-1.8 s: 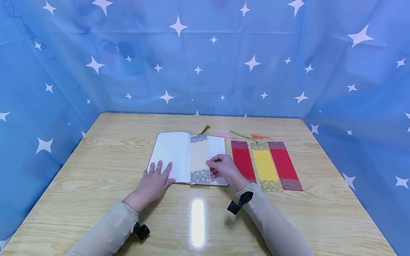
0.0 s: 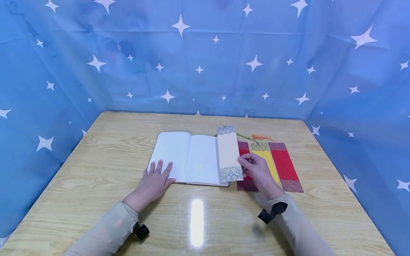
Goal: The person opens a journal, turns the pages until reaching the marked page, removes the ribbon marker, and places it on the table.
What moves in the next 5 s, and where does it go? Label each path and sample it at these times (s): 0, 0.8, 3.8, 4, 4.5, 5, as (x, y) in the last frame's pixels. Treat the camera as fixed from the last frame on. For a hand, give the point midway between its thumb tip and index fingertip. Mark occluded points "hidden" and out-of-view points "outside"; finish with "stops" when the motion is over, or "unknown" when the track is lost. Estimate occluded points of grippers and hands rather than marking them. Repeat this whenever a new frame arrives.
cream bookmark with patterned ends and tassel: (229, 153) (250, 157) (305, 166) stops
right hand: (244, 159) (264, 163) (320, 171) (322, 172) (325, 174) (324, 175)

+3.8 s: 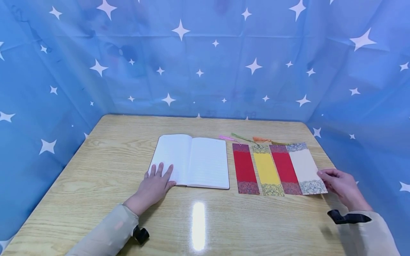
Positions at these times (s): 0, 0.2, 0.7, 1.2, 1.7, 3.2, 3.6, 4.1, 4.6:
gray-brown journal: (190, 162) (190, 162) (190, 162) (190, 162) (190, 161) (192, 159) (201, 159) (208, 158) hidden
right hand: (321, 173) (323, 174) (326, 176) (325, 177) (317, 173) (282, 166) (268, 167) (250, 170) unknown

